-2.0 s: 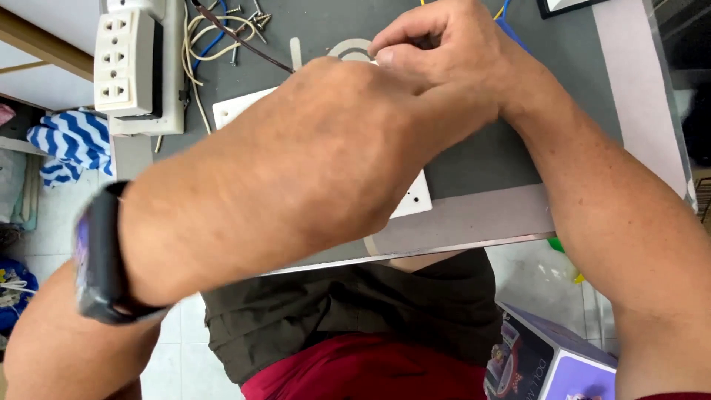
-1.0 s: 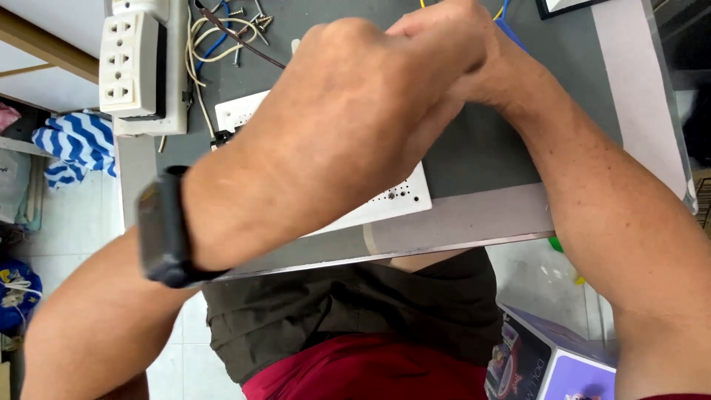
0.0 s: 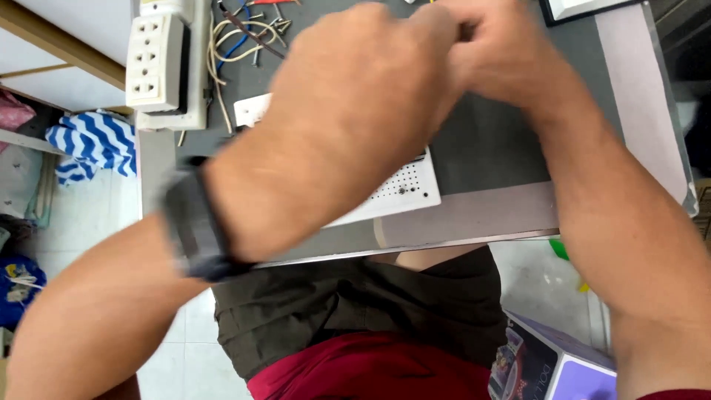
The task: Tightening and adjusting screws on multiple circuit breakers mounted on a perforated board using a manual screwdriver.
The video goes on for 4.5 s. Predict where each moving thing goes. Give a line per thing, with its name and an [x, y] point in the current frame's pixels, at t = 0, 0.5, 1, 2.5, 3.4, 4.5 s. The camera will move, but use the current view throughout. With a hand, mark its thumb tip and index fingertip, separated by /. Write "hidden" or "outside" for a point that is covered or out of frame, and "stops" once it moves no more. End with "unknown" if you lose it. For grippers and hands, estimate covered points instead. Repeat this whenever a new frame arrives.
black screwdriver with light blue cap: hidden [426, 63] [432, 91] [419, 109] [409, 94] [418, 105]
left hand: [427, 66]/[422, 52] [452, 94]/[430, 65] [192, 190]/[157, 150] [245, 207]/[211, 153] [258, 205]/[223, 149] [260, 212]/[224, 153]
right hand: [431, 59]/[438, 53] [437, 70]/[467, 91] [420, 65]/[417, 62] [402, 91]/[383, 85] [361, 106]/[341, 91] [414, 103]/[388, 91]

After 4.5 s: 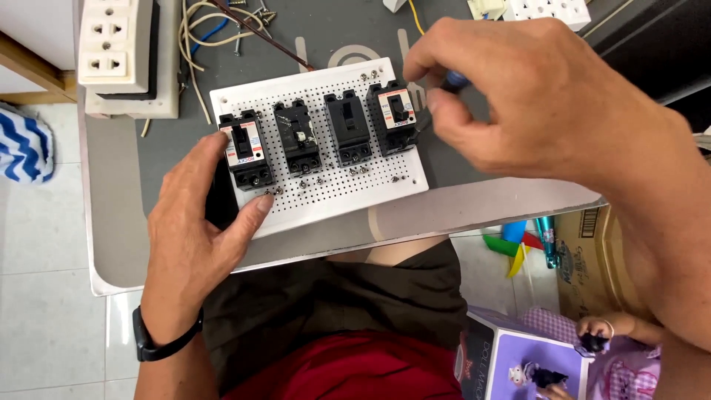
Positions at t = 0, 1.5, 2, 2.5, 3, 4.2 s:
black screwdriver with light blue cap: [447, 91] [437, 94] [439, 108] [439, 103] [447, 86] [170, 192]
blue-handled screwdriver: hidden hidden hidden [504, 45] hidden [536, 79]
left hand: [266, 199]/[225, 137] [275, 195]/[214, 119] [274, 197]/[242, 121] [270, 195]/[233, 114] [265, 191]/[201, 147] [171, 177]/[171, 154]
right hand: [442, 90]/[420, 77] [426, 92]/[417, 78] [455, 109]/[400, 92] [444, 101]/[419, 88] [434, 77]/[412, 62] [525, 105]/[535, 58]

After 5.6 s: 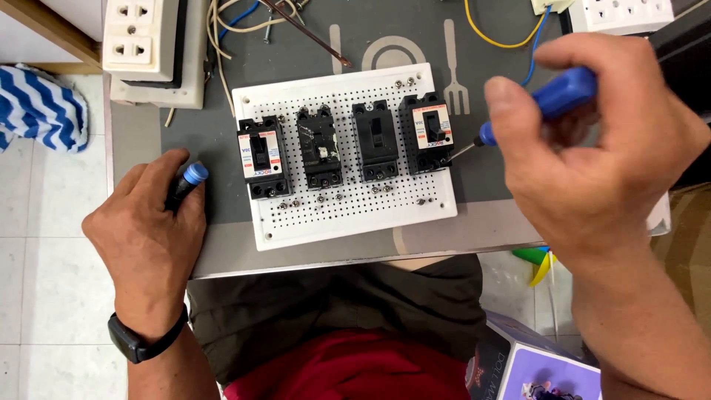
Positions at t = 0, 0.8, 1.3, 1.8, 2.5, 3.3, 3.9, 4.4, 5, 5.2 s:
black screwdriver with light blue cap: [181, 191] [176, 192] [176, 190] [176, 190] [234, 196] stops
blue-handled screwdriver: [533, 109] [514, 108] [515, 126] [503, 116] [448, 147] [486, 117] [489, 117] [492, 117] [562, 126] [582, 141]
left hand: [188, 173]/[188, 158] [181, 179]/[184, 161] [179, 182]/[185, 161] [179, 185]/[186, 161] [281, 207]/[235, 114] [278, 206]/[237, 122] stops
right hand: [501, 76]/[544, 66] [485, 107]/[507, 95] [484, 122]/[564, 127] [460, 114]/[509, 116] [470, 90]/[449, 63] [539, 14]/[489, 95] [458, 71]/[414, 117] [532, 28]/[463, 95] [670, 51]/[561, 100] [659, 94]/[566, 143]

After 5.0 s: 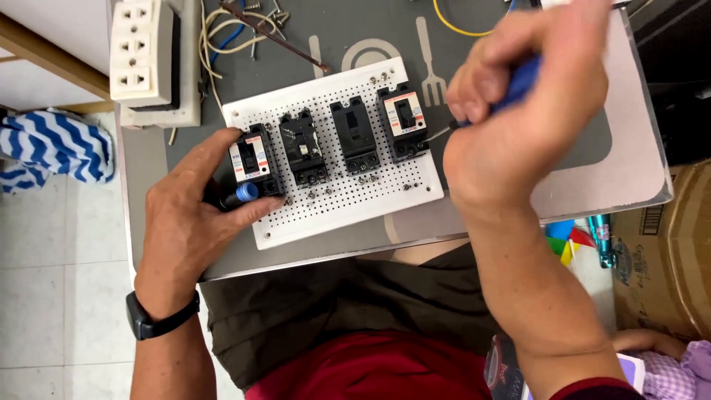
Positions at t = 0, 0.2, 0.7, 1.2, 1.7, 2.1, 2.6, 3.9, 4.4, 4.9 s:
black screwdriver with light blue cap: [230, 201] [230, 200] [233, 201] [233, 199] [233, 200] [234, 199] [232, 199] [232, 201] [231, 201] [155, 228]
blue-handled screwdriver: [507, 93] [532, 107] [476, 100] [494, 113] [486, 117] [516, 115] [501, 65] [487, 101] [493, 106] [474, 92]
left hand: [277, 205]/[235, 132] [276, 205]/[235, 132] [278, 205]/[236, 133] [279, 205]/[236, 132] [279, 206]/[235, 132] [279, 205]/[236, 132] [277, 206]/[235, 132] [277, 206]/[232, 134] [278, 205]/[234, 133] [220, 206]/[177, 145]
right hand: [575, 11]/[504, 70] [583, 51]/[519, 111] [474, 69]/[468, 21] [499, 68]/[513, 55] [492, 81]/[493, 84] [471, 118]/[459, 115] [478, 57]/[445, 47] [459, 99]/[471, 58] [455, 96]/[520, 105] [437, 109]/[469, 37]

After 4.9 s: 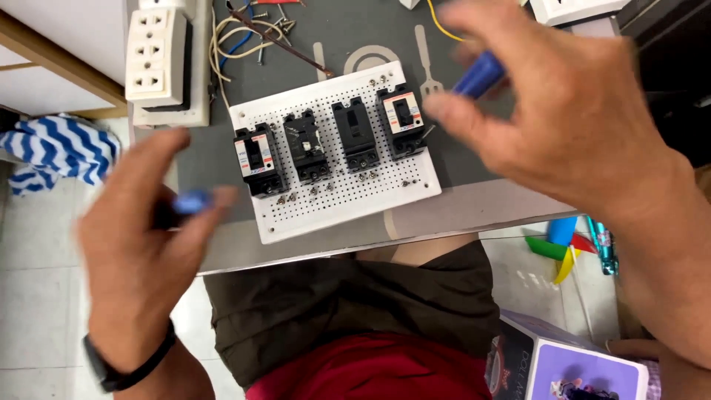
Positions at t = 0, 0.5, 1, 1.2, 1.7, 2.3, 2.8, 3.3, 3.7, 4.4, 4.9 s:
black screwdriver with light blue cap: [170, 212] [361, 99] [415, 81] [441, 85] [484, 74] [451, 90] [451, 103] [459, 98] [455, 108] [474, 94] [465, 103]
blue-handled screwdriver: [469, 87] [510, 67] [441, 111] stops
left hand: [230, 194]/[192, 136] [438, 94]/[422, 111] [482, 78]/[459, 102] [503, 85]/[466, 99] [474, 123]/[451, 105] [242, 183]/[220, 158] [244, 195]/[228, 169] [260, 206]/[231, 155] [262, 205]/[231, 156] [270, 208]/[233, 153] [267, 207]/[235, 154]
right hand: [435, 104]/[463, 35] [499, 69]/[503, 67] [518, 83]/[512, 78] [536, 112]/[536, 41] [439, 80]/[470, 68] [430, 63]/[434, 69] [457, 93]/[412, 59] [444, 86]/[423, 49] [457, 103]/[416, 63] [451, 81]/[471, 81] [457, 94]/[427, 61]

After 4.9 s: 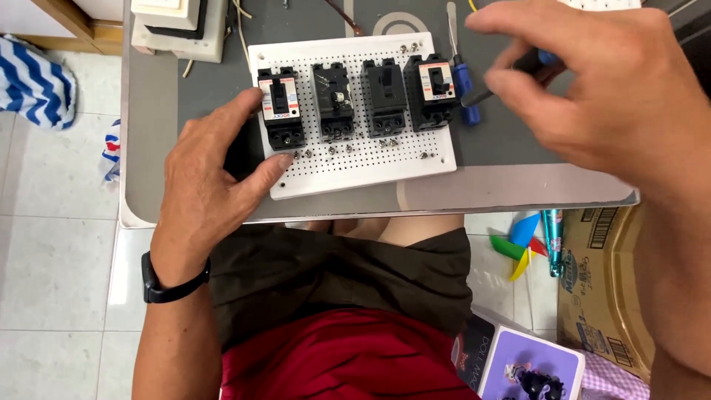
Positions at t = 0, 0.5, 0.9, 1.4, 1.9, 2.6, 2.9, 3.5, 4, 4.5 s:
black screwdriver with light blue cap: [513, 73] [513, 72] [509, 64] [525, 64] [505, 73] [498, 65] [497, 70] [506, 58] [504, 68] [519, 54]
right hand: [506, 63]/[485, 23] [491, 40]/[492, 27] [491, 43]/[496, 22] [511, 27]/[523, 18] [514, 52]/[483, 12] [480, 39]/[481, 25] [489, 65]/[461, 15] [505, 50]/[464, 17] [492, 55]/[472, 22] [506, 48]/[483, 7]

